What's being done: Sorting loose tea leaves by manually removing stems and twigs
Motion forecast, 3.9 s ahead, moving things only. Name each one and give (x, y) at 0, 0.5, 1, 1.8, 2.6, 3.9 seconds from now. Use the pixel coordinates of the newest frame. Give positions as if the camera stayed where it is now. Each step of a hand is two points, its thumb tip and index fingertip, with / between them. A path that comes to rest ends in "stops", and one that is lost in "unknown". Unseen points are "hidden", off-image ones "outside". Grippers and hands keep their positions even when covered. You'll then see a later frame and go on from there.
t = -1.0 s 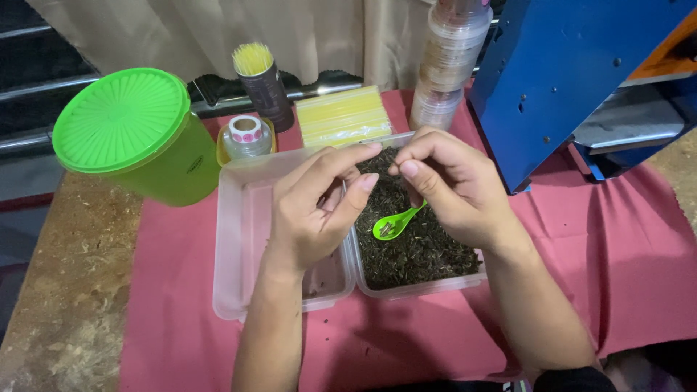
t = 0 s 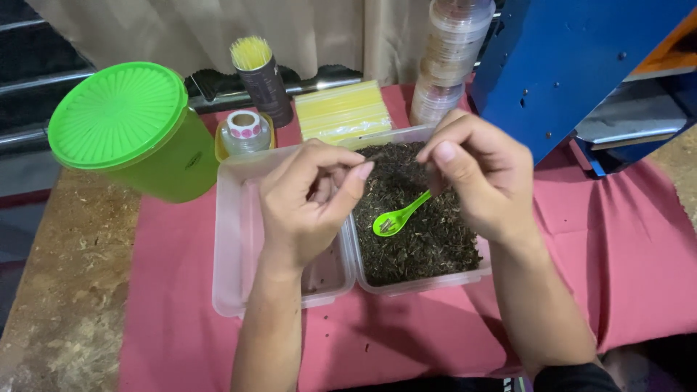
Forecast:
thin brown tea twig: hidden (344, 141) (341, 140) (402, 166) (402, 170) (385, 159)
left hand: (362, 163)/(362, 159) (339, 149)/(337, 146) (334, 156)/(334, 154) (387, 172)/(386, 183) (385, 171)/(385, 185) (366, 164)/(374, 175)
right hand: (440, 144)/(421, 162) (462, 135)/(445, 152) (430, 160)/(430, 175) (416, 170)/(419, 166) (414, 164)/(417, 160) (430, 145)/(411, 145)

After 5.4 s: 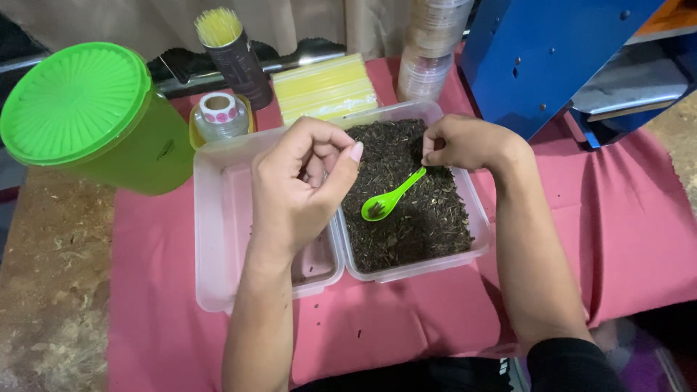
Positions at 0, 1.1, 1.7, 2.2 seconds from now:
right hand: (426, 163)/(436, 165) (402, 195)/(408, 202) (391, 225)/(388, 237) (376, 234)/(374, 235)

